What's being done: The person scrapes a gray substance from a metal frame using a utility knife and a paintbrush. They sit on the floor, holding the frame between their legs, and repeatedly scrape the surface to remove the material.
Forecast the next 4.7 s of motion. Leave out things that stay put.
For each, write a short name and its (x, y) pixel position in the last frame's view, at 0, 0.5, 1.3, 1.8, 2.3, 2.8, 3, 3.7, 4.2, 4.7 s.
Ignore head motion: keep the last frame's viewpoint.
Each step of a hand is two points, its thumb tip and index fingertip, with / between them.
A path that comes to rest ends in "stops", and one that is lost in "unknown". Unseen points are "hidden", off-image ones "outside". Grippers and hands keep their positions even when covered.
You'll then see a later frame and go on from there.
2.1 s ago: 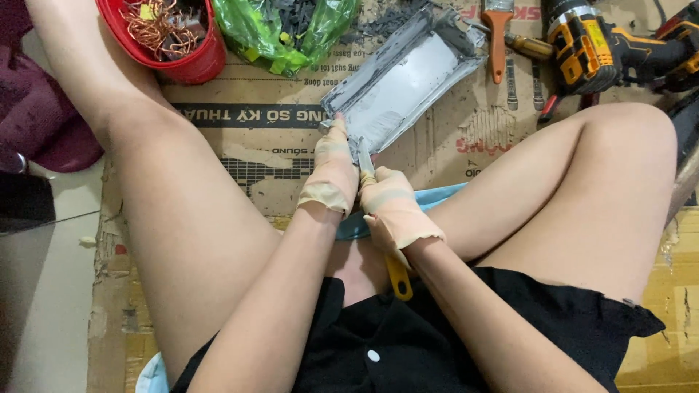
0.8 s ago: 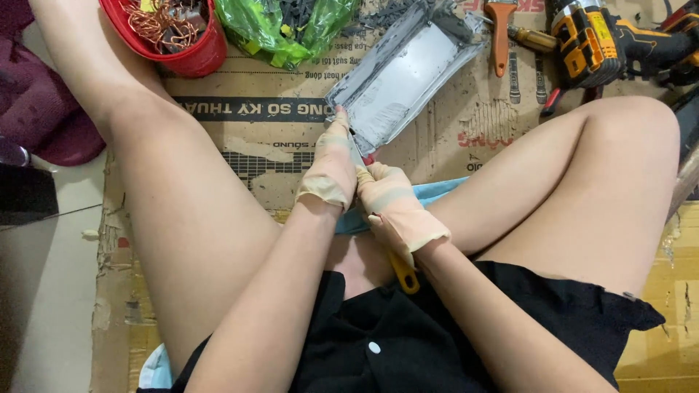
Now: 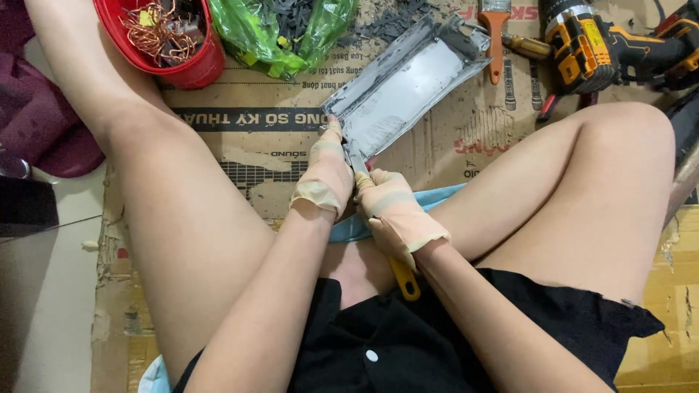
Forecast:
gray metal frame: (406, 87) (412, 96) (418, 95) (412, 90) (415, 96) (412, 92) (417, 98) (413, 92) stops
left hand: (341, 90)/(347, 129) (351, 105)/(351, 139) (332, 117)/(351, 140) (332, 114)/(355, 126) (330, 120)/(349, 143) (331, 120)/(351, 143) (332, 120)/(352, 144) (329, 119)/(355, 130) (341, 113)/(360, 129) (340, 97)/(354, 130)
right hand: (353, 174)/(357, 187) (349, 177)/(360, 185) (361, 173)/(362, 186) (363, 169)/(367, 181) (358, 177)/(359, 187) (355, 180)/(366, 186) (352, 182)/(359, 191) (348, 185)/(361, 182) (359, 178)/(360, 184) (366, 177)/(371, 184)

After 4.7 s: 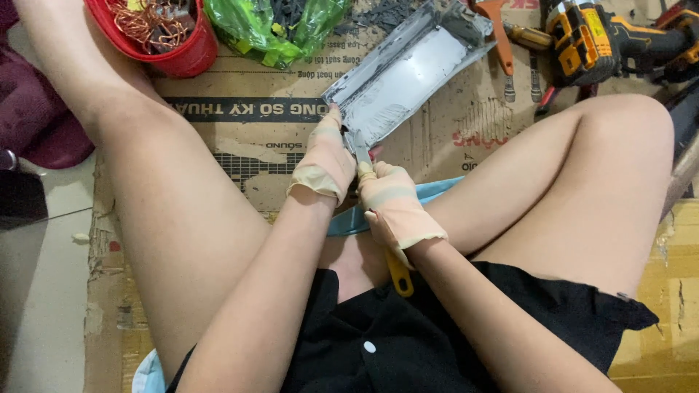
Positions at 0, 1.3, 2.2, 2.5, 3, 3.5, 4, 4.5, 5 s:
gray metal frame: (406, 74) (407, 70) (418, 71) (418, 78) (416, 78) (415, 76) (369, 57) (380, 70) (326, 24)
yellow-handled utility knife: (380, 218) (376, 216) (384, 214) (380, 218) (383, 218) (381, 219) (403, 201) (402, 208) (427, 133)
left hand: (333, 81)/(348, 116) (345, 102)/(361, 115) (340, 111)/(354, 109) (344, 105)/(353, 110) (359, 110)/(359, 122) (358, 108)/(358, 119) (339, 105)/(338, 119) (379, 58)/(349, 80) (301, 51)/(297, 35)
right hand: (360, 165)/(365, 172) (363, 162)/(365, 170) (360, 161)/(367, 168) (360, 164)/(366, 170) (354, 170)/(356, 178) (361, 164)/(369, 170) (371, 170)/(380, 163) (373, 166)/(378, 178) (394, 114)/(386, 123)

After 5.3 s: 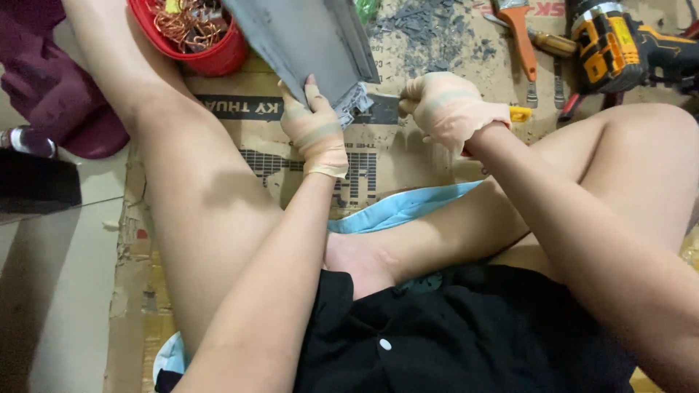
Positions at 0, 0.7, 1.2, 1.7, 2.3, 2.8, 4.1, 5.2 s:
gray metal frame: (309, 39) (290, 40) (294, 34) (285, 39) (285, 37) (286, 38) (278, 35) (278, 37)
yellow-handled utility knife: (457, 110) (435, 117) (439, 112) (436, 123) (425, 124) (433, 114) (436, 110) (426, 127)
left hand: (308, 84)/(303, 78) (310, 89)/(297, 96) (313, 89)/(300, 99) (309, 90)/(296, 98) (310, 89)/(300, 99) (310, 90)/(298, 100) stops
right hand: (406, 105)/(404, 111) (375, 100)/(384, 107) (380, 111)/(384, 108) (381, 110)/(390, 111) (364, 111)/(375, 116) (376, 111)/(380, 111) (381, 113)/(391, 110) (376, 116)/(386, 118)

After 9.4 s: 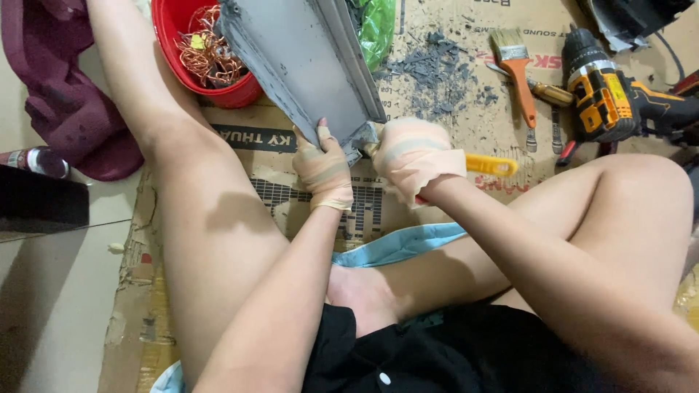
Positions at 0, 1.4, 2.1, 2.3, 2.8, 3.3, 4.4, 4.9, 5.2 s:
gray metal frame: (306, 62) (316, 58) (343, 61) (338, 60) (342, 57) (341, 59) (310, 69) stops
yellow-handled utility knife: (435, 156) (436, 149) (437, 150) (430, 157) (437, 148) (434, 137) (436, 168) (437, 162) (440, 163)
left hand: (324, 117)/(307, 125) (329, 122)/(318, 129) (338, 123)/(325, 122) (340, 124)/(324, 123) (339, 125)/(324, 123) (340, 126)/(326, 125) (323, 114)/(308, 118) (323, 115)/(306, 118) (322, 115)/(302, 117)
right hand: (383, 153)/(395, 159) (383, 151)/(397, 158) (381, 170)/(396, 156) (371, 160)/(396, 169) (388, 156)/(403, 162) (384, 156)/(398, 164) (385, 142)/(394, 147) (378, 141)/(390, 144) (385, 144)/(393, 143)

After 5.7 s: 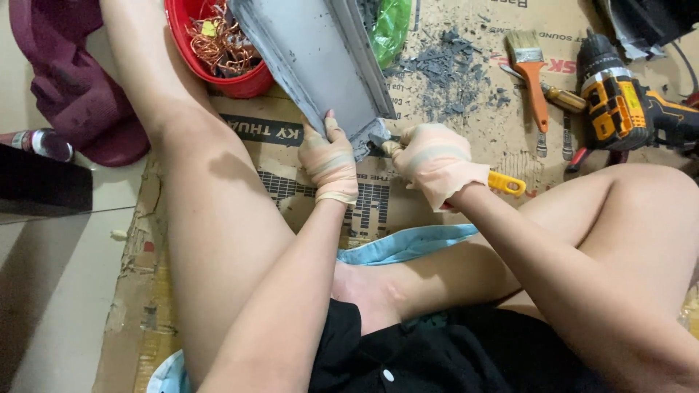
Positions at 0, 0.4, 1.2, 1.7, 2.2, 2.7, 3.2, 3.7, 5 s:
gray metal frame: (315, 60) (315, 57) (320, 60) (323, 60) stops
yellow-handled utility knife: (446, 164) (445, 162) (463, 140) (450, 150) (439, 168) (441, 165) (443, 160) (440, 166) (443, 165)
left hand: (332, 111)/(314, 114) (332, 111)/(317, 116) (333, 112)/(316, 114) (339, 111)/(318, 115) (339, 111)/(326, 117) stops

